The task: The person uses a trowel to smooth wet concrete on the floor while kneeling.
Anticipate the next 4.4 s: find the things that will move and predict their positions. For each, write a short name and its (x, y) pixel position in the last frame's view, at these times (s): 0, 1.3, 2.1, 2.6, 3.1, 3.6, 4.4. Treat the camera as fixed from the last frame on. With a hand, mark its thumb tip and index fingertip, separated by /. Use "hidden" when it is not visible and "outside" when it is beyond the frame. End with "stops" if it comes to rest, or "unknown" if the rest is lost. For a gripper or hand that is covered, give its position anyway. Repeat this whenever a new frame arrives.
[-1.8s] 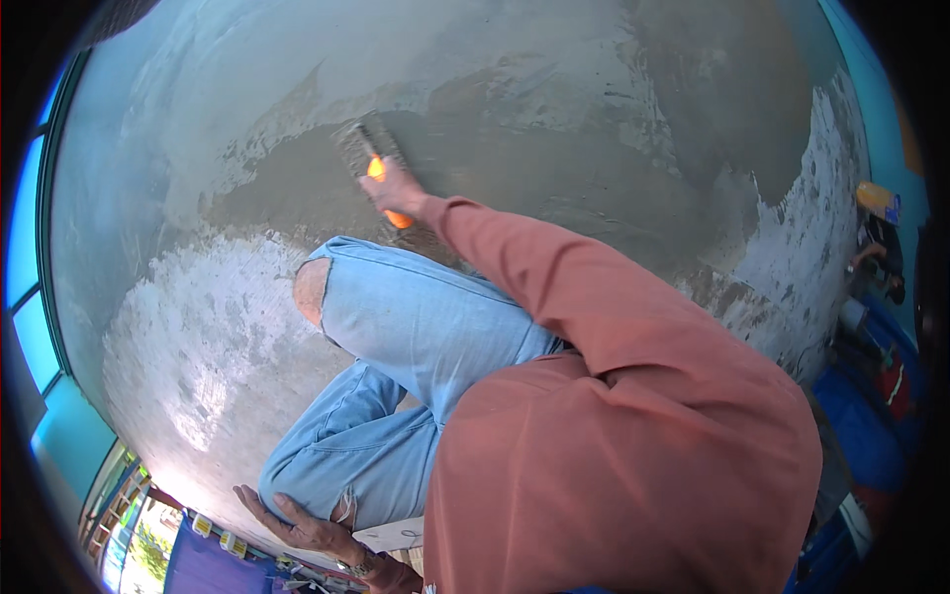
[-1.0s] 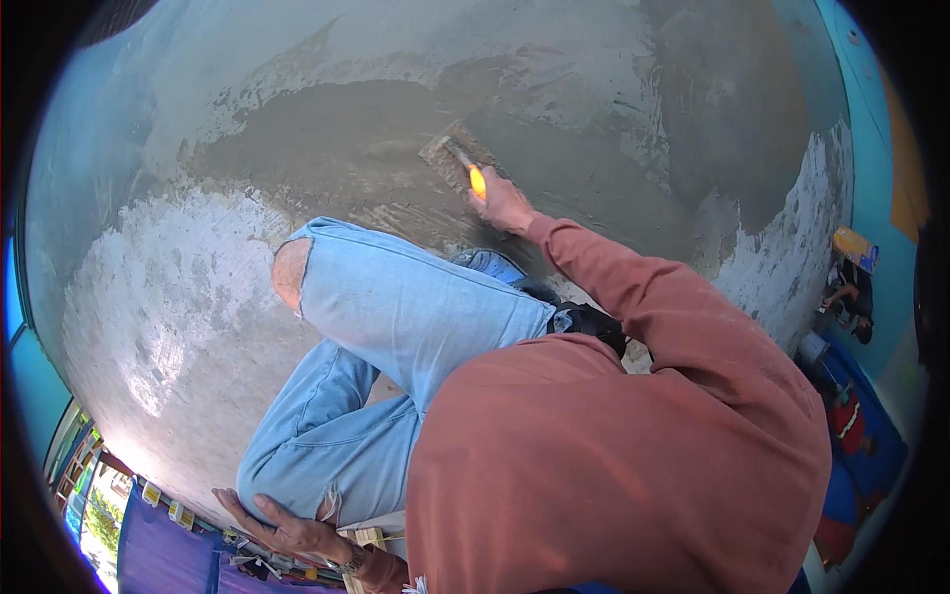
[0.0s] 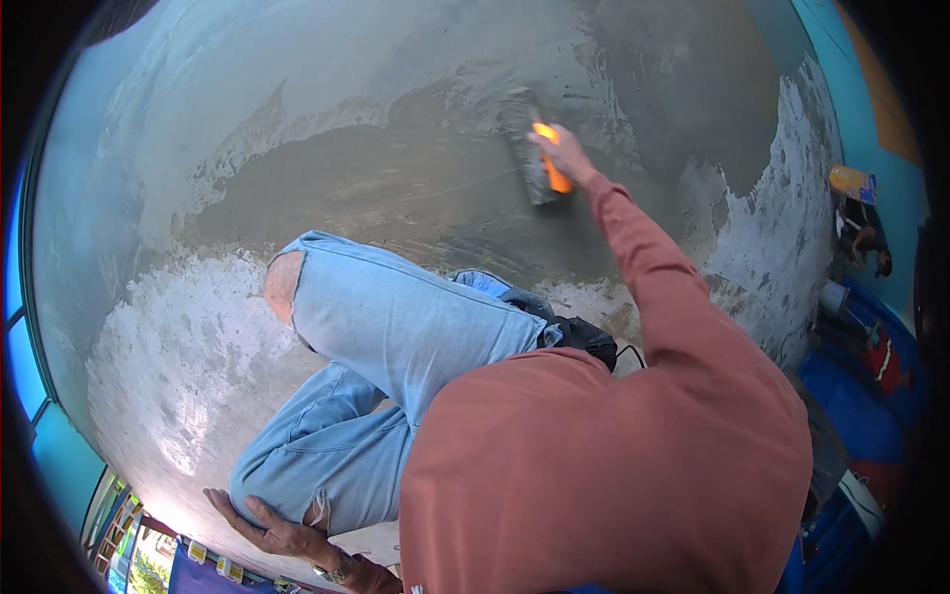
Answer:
metal trowel with orange handle: (537, 147) (421, 207) (237, 230) (235, 224) (234, 219) (391, 173) (249, 237)
left hand: (242, 497)/(212, 489) (270, 525)/(246, 523) (248, 518)/(245, 522) (253, 519)/(246, 523) (242, 510)/(243, 513) (262, 521)/(246, 521) (280, 532)/(269, 533)
right hand: (529, 130)/(540, 137) (421, 218)/(427, 204) (227, 237)/(233, 222) (169, 209)/(176, 198) (221, 227)/(225, 213) (392, 183)/(393, 167) (231, 239)/(245, 223)

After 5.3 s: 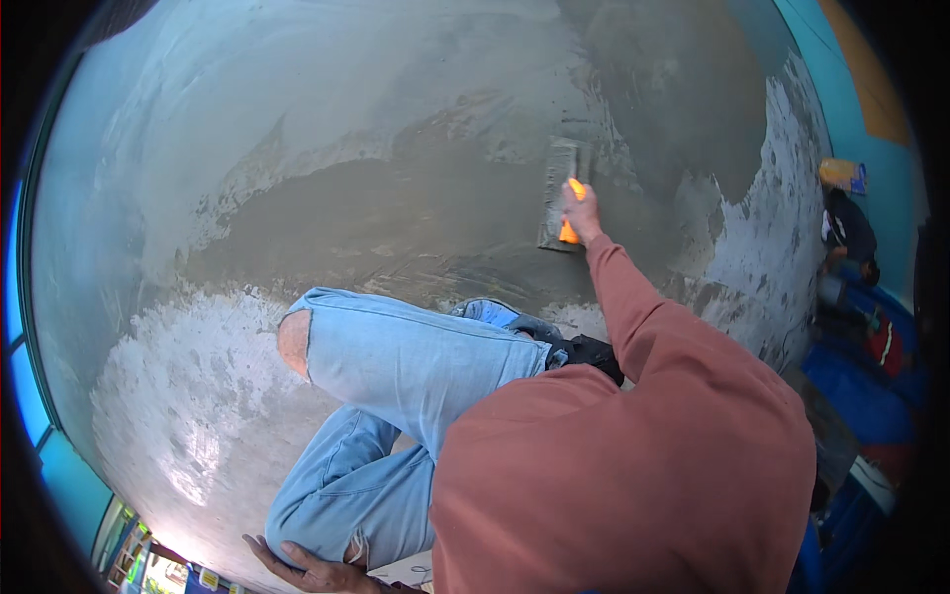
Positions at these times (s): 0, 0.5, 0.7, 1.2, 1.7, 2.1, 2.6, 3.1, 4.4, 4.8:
metal trowel with orange handle: (566, 195) (629, 258) (587, 224) (378, 163) (262, 197) (286, 194) (321, 291) (329, 150) (639, 189) (575, 96)
left hand: (282, 545)/(252, 541) (269, 534)/(239, 523) (273, 536)/(243, 526) (284, 552)/(260, 549) (281, 551)/(266, 546) (293, 562)/(280, 556) (297, 563)/(284, 558) (300, 561)/(280, 559) (284, 553)/(258, 537) (304, 568)/(277, 553)
right hand: (564, 178)/(570, 186) (659, 247)/(645, 259) (607, 202)/(601, 217) (366, 140)/(377, 154) (236, 187)/(251, 189) (258, 199)/(281, 185) (318, 307)/(316, 286) (313, 148)/(323, 134) (656, 163)/(652, 176) (569, 70)/(579, 83)

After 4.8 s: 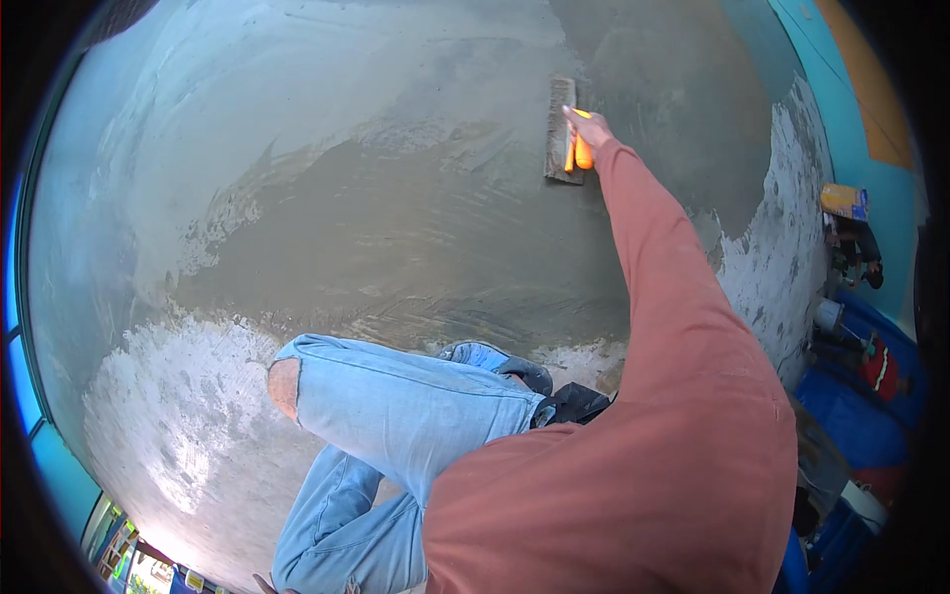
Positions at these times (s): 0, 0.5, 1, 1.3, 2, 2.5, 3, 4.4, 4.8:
metal trowel with orange handle: (567, 132) (391, 134) (296, 260) (369, 140) (609, 204) (613, 257) (524, 281) (523, 267) (380, 232)
left hand: outside/(266, 586) outside/(272, 593) outside/(273, 590) outside/(268, 589) outside/(248, 573) outside/(255, 575) outside/(264, 581) outside/(267, 583) outside/(274, 585)
right hand: (562, 105)/(571, 118) (374, 126)/(396, 117) (283, 265)/(284, 236) (362, 135)/(376, 118) (614, 189)/(620, 191) (618, 241)/(618, 245) (525, 296)/(523, 277) (526, 272)/(528, 251) (381, 239)/(387, 222)

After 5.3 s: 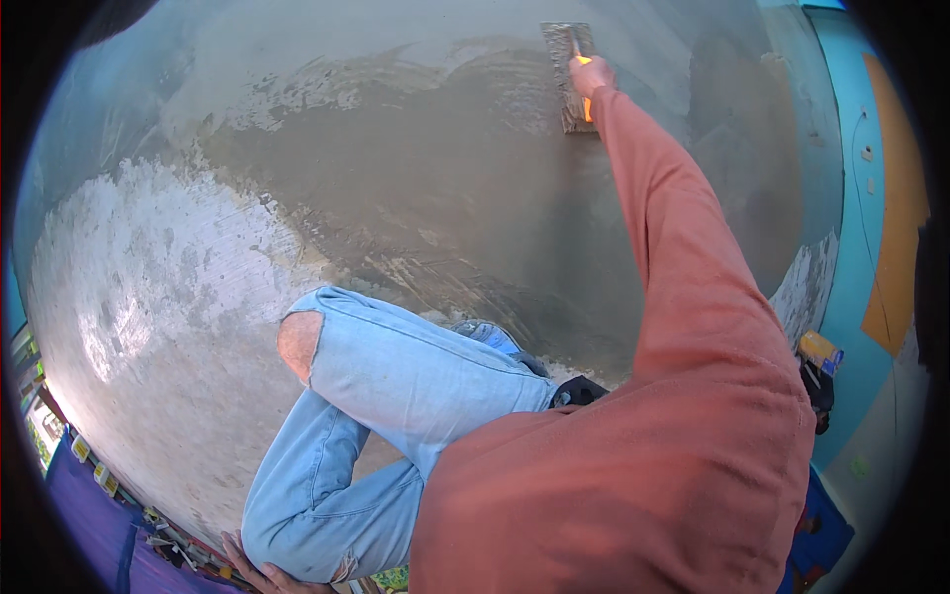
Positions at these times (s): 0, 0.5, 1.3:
metal trowel with orange handle: (574, 79) (660, 205) (450, 164)
left hand: (264, 575)/(227, 540) (253, 565)/(218, 529) (251, 560)/(211, 524)
right hand: (570, 55)/(583, 63) (668, 182)/(667, 196) (428, 158)/(450, 150)

